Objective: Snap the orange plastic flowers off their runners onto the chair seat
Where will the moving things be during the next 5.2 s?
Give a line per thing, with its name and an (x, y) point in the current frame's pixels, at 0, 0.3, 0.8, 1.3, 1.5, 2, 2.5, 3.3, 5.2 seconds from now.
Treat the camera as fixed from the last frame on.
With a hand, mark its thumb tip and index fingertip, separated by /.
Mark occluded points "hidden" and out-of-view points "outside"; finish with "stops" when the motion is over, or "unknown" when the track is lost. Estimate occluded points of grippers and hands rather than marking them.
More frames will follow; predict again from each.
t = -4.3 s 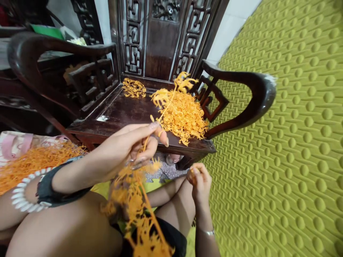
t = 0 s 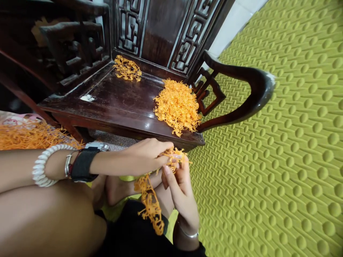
orange plastic flower runner: (152, 187) (143, 185) (133, 187) (147, 151) (150, 144) (158, 138) (156, 136) (152, 191) (159, 159)
handful of orange plastic flowers: (180, 157) (182, 163) (175, 212) (184, 170) (181, 170) (193, 168) (192, 164) (179, 160) (189, 185)
left hand: (172, 157)/(165, 161) (172, 156)/(164, 164) (167, 144)/(161, 162) (160, 124)/(159, 131) (162, 122)/(165, 129) (163, 124)/(166, 124) (163, 118)/(162, 125) (178, 171)/(168, 177) (176, 147)/(175, 154)
right hand: (166, 169)/(170, 157) (178, 169)/(177, 162) (173, 202)/(170, 200) (183, 171)/(182, 169) (180, 170)/(179, 167) (192, 168)/(191, 168) (190, 164)/(190, 159) (183, 156)/(180, 153) (180, 189)/(167, 202)

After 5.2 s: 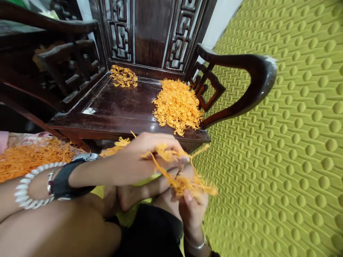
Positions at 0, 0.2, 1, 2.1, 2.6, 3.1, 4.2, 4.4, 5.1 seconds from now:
orange plastic flower runner: (161, 164) (164, 179) (140, 209) (129, 201) outside hidden (164, 174) (160, 179) (136, 176)
handful of orange plastic flowers: (196, 188) (208, 176) (174, 167) (270, 151) (193, 91) hidden hidden hidden hidden
left hand: (174, 151)/(174, 159) (171, 172)/(157, 183) (174, 181)/(158, 191) (157, 144)/(128, 160) outside unknown
right hand: (187, 192)/(174, 207) (212, 176)/(201, 186) (173, 165)/(177, 182) (266, 145)/(245, 158) (191, 94)/(195, 96) (183, 91)/(187, 97) (204, 176)/(156, 149) (162, 156)/(158, 154) (148, 159)/(169, 148)

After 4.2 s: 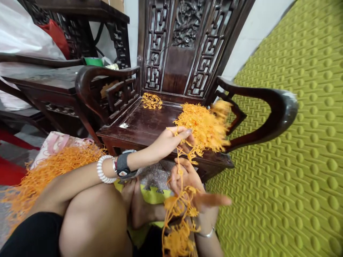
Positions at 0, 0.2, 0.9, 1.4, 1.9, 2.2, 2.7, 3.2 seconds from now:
orange plastic flower runner: (182, 186) (178, 192) (157, 184) (176, 158) (178, 172) (181, 166) (184, 166) (191, 167)
left hand: (191, 132)/(192, 141) (189, 152)/(188, 156) (189, 145)/(192, 162) (187, 150)/(185, 158) (195, 159)/(189, 170) (188, 169)/(190, 171) (185, 170)/(187, 174) (190, 167)/(180, 177)
right hand: (218, 191)/(176, 163) (180, 170)/(177, 169) (167, 172)/(186, 165) (161, 176)/(168, 166) (201, 169)/(197, 168) (205, 172)/(197, 168) (189, 177)/(184, 182) (193, 182)/(195, 191)

